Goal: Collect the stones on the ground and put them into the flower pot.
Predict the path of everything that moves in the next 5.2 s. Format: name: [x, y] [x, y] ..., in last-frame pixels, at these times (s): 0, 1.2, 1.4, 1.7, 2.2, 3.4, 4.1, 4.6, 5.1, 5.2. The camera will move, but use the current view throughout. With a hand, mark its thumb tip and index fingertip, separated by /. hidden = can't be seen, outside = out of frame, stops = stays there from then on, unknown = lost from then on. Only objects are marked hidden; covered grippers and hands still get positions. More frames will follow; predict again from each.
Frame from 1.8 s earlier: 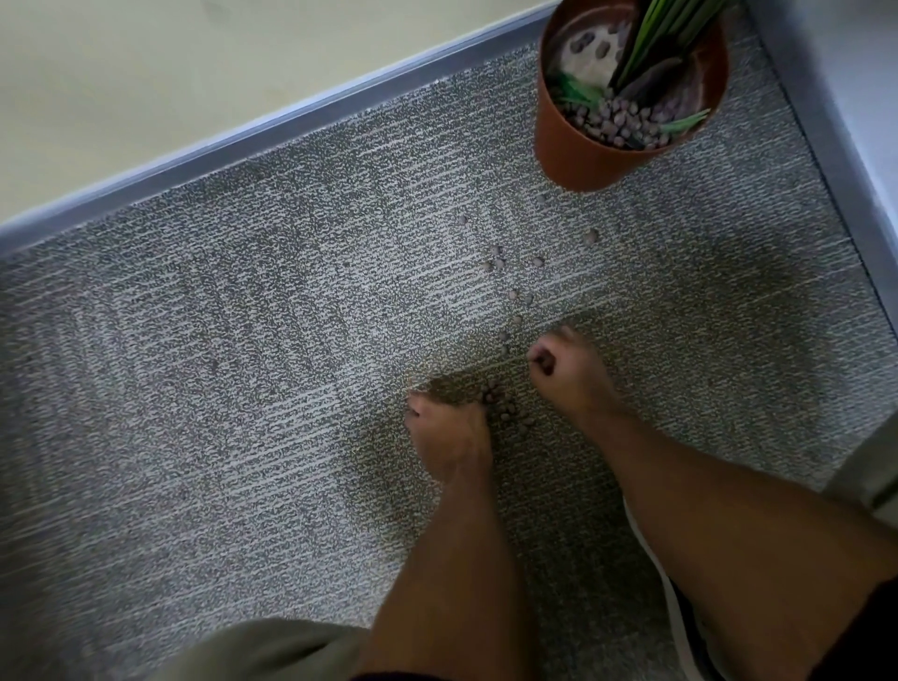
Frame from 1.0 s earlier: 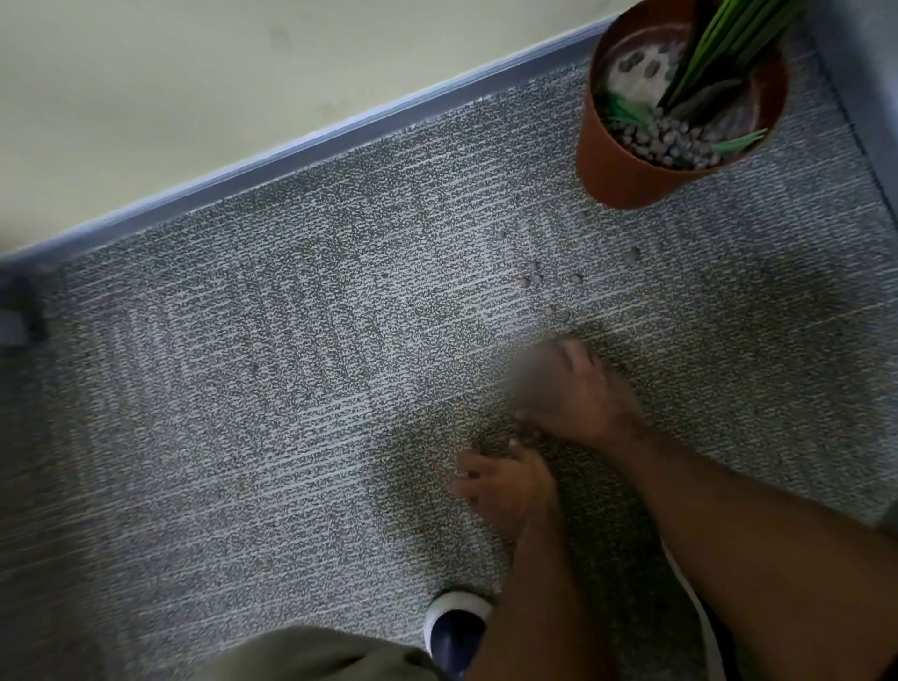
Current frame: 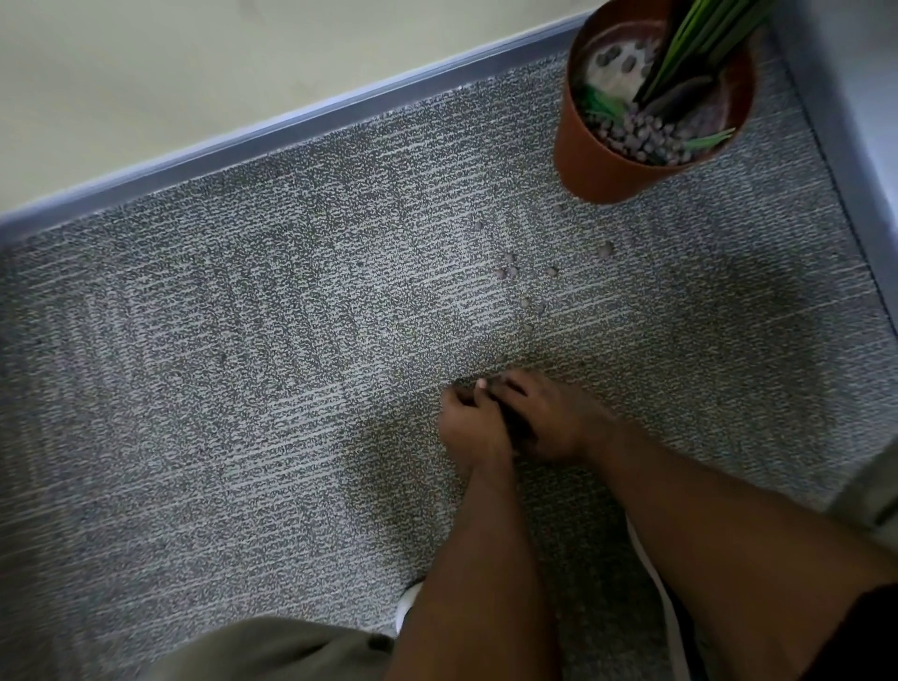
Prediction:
handful of brown pebbles: [477, 392] [513, 231] [583, 110] hidden hidden hidden hidden hidden hidden hidden
handful of brown pebbles: [511, 410] [586, 222] [641, 138] hidden hidden hidden hidden hidden hidden hidden
left hand: [477, 380]/[471, 396] [534, 237]/[533, 225] [602, 112]/[603, 108] [661, 78]/[656, 62] [508, 267]/[495, 237] [488, 322]/[502, 285] [480, 344]/[492, 320] [488, 342]/[503, 321] [482, 346]/[497, 333] [483, 344]/[496, 331]
right hand: [512, 442]/[492, 389] [592, 191]/[598, 189] [644, 114]/[649, 108] [683, 95]/[684, 74] [637, 201]/[632, 225] [546, 279]/[546, 280] [555, 229]/[547, 234] [560, 238]/[554, 238] [528, 258]/[531, 234] [526, 248]/[529, 209]

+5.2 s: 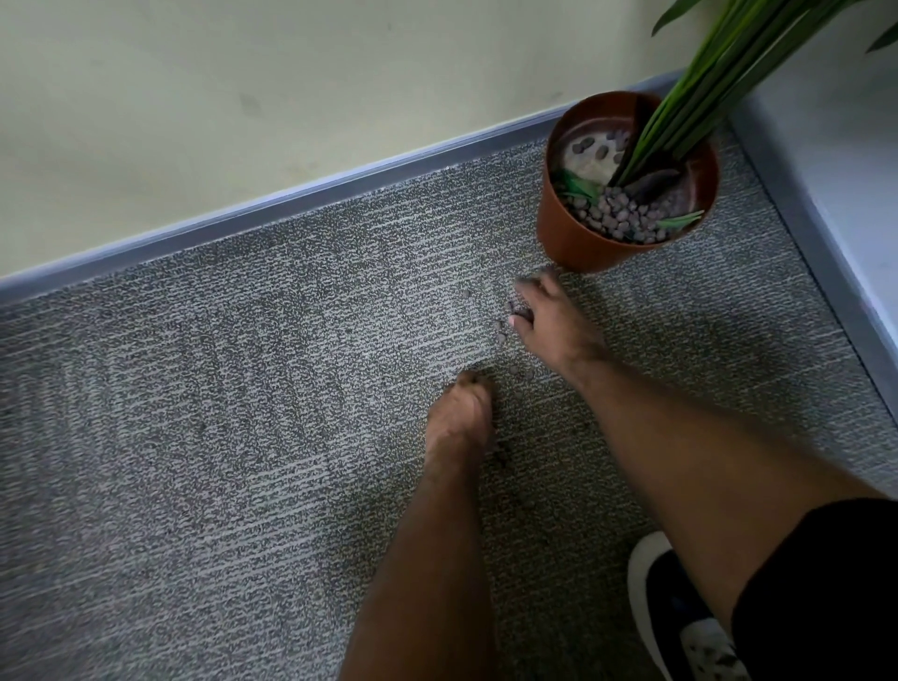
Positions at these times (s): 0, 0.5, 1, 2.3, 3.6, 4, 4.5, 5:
left hand: [473, 413]/[485, 398] [475, 418]/[481, 403] [449, 436]/[444, 405] [460, 425]/[461, 417] [475, 331]/[478, 321] [459, 349]/[457, 320] [442, 411]/[410, 326] [435, 409]/[412, 325]
right hand: [513, 317]/[515, 279] [509, 321]/[464, 303] [498, 324]/[501, 305] [508, 344]/[494, 338] [551, 287]/[554, 287] [523, 330]/[528, 293] [512, 299]/[515, 292] [482, 230]/[507, 172]

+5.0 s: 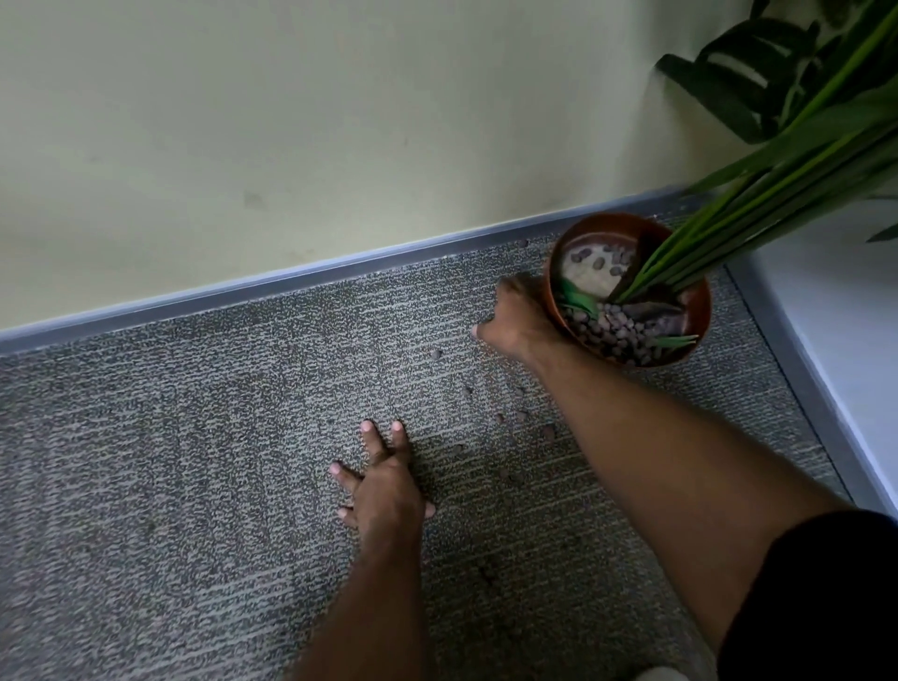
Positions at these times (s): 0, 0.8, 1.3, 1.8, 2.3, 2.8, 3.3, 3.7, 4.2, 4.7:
left hand: [419, 514]/[400, 418] [416, 512]/[400, 419] [419, 510]/[401, 419] [424, 515]/[400, 421] [431, 514]/[397, 424] [459, 489]/[468, 446] [452, 456]/[454, 456] [540, 313]/[544, 298] [488, 470]/[437, 455] [512, 586]/[499, 524]
right hand: [478, 327]/[507, 271] [471, 282]/[521, 236] [455, 308]/[480, 267] [441, 403]/[428, 369] [513, 420]/[491, 420] [514, 439]/[493, 433] [481, 403]/[475, 399] [595, 311]/[593, 296] [510, 403]/[522, 395] [492, 517]/[494, 492]

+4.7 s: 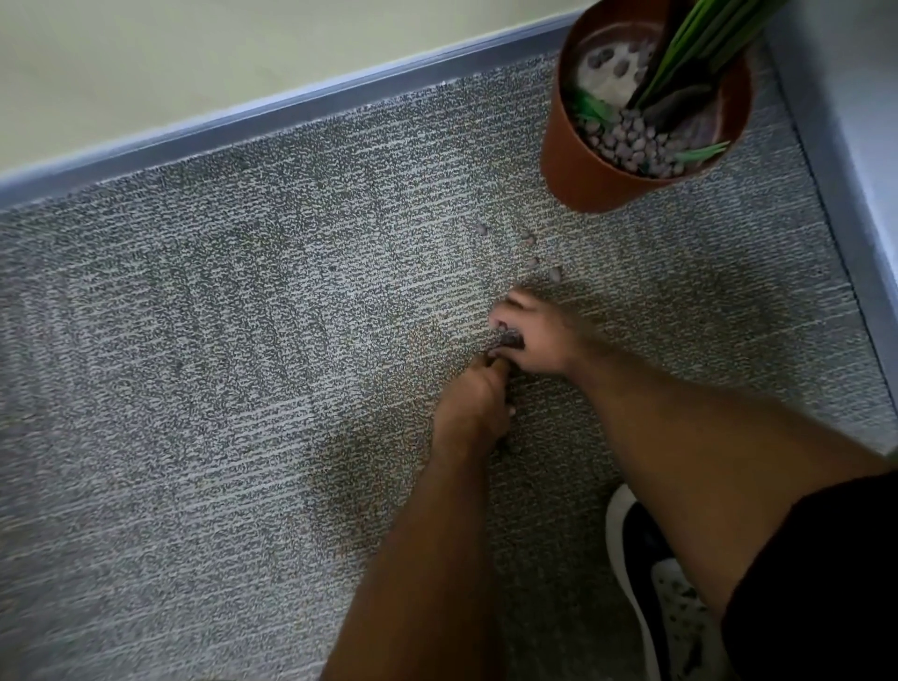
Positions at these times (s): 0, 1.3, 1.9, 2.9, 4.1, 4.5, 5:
small brown pebble: [484, 227] [484, 227] [484, 227] [484, 227] [484, 227] [484, 227] [493, 247]
left hand: [512, 412]/[501, 362] [493, 381]/[501, 376] [588, 121]/[602, 96] [542, 407]/[496, 366] [487, 419]/[490, 394] [487, 419]/[492, 397] [488, 408]/[489, 397]
right hand: [494, 352]/[496, 330] [519, 321]/[520, 315] [656, 131]/[679, 113] [537, 277]/[550, 270] [514, 235]/[523, 223] [511, 235]/[504, 225] [483, 242]/[476, 250]

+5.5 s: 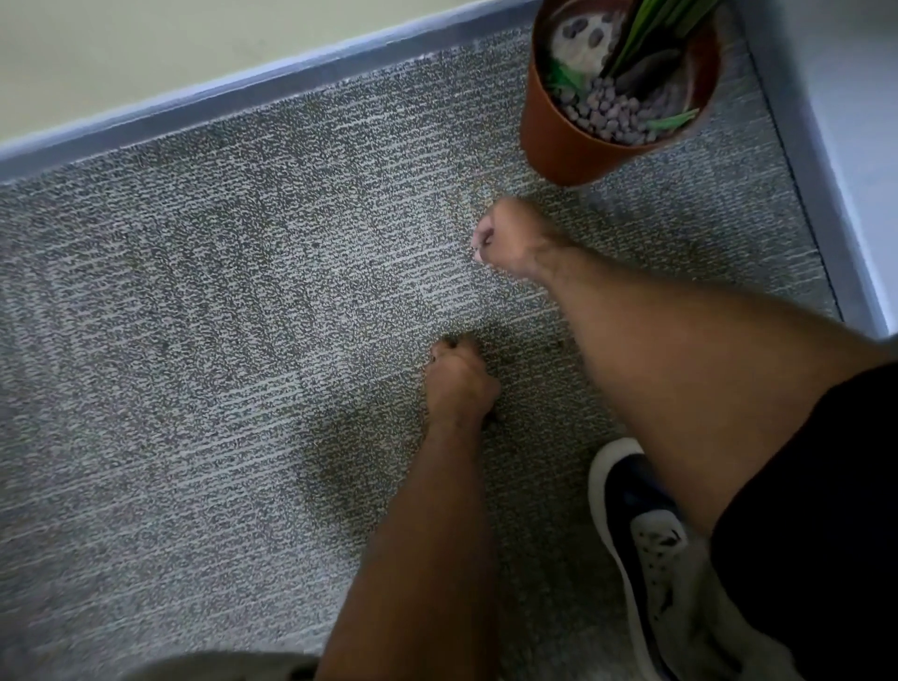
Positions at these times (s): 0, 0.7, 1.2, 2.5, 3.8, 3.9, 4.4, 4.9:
small brown pebble: [484, 241] [481, 321] hidden hidden hidden hidden hidden hidden
few dark pebbles: hidden hidden hidden hidden hidden hidden [484, 420] [508, 379]
few dark pebbles: hidden hidden hidden hidden hidden hidden [449, 386] [468, 393]
left hand: [477, 381]/[476, 364] [442, 439]/[437, 424] [456, 452]/[464, 441] [548, 86]/[560, 58] [472, 377]/[475, 368] [464, 376]/[466, 366] [454, 408]/[453, 401] [482, 411]/[479, 408]
right hand: [485, 259]/[480, 255] [486, 333]/[479, 333] [520, 226]/[517, 221] [641, 99]/[632, 95] [500, 435]/[517, 396] [499, 436]/[515, 396] [489, 439]/[479, 420] [487, 386]/[492, 380]

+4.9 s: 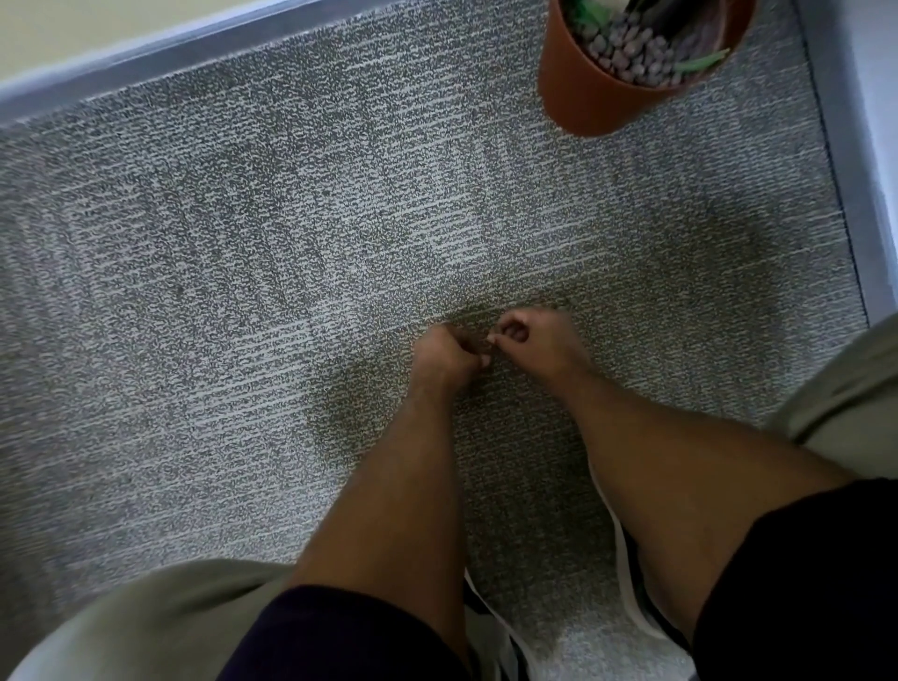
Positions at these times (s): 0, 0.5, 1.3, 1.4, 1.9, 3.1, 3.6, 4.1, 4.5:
few dark pebbles: [514, 333] [522, 290] [514, 312] [515, 310] [532, 253] [516, 215] hidden hidden hidden
few dark pebbles: [474, 345] hidden hidden hidden hidden [444, 236] hidden hidden hidden
left hand: [487, 364]/[484, 360] [461, 381]/[416, 377] [479, 391]/[444, 372] [471, 392]/[445, 372] [446, 357]/[448, 355] [462, 240]/[469, 234] unknown
right hand: [493, 339]/[498, 334] [505, 295]/[513, 292] [504, 311]/[501, 303] [505, 310]/[501, 303] [518, 269]/[513, 267] [506, 208]/[509, 220] unknown

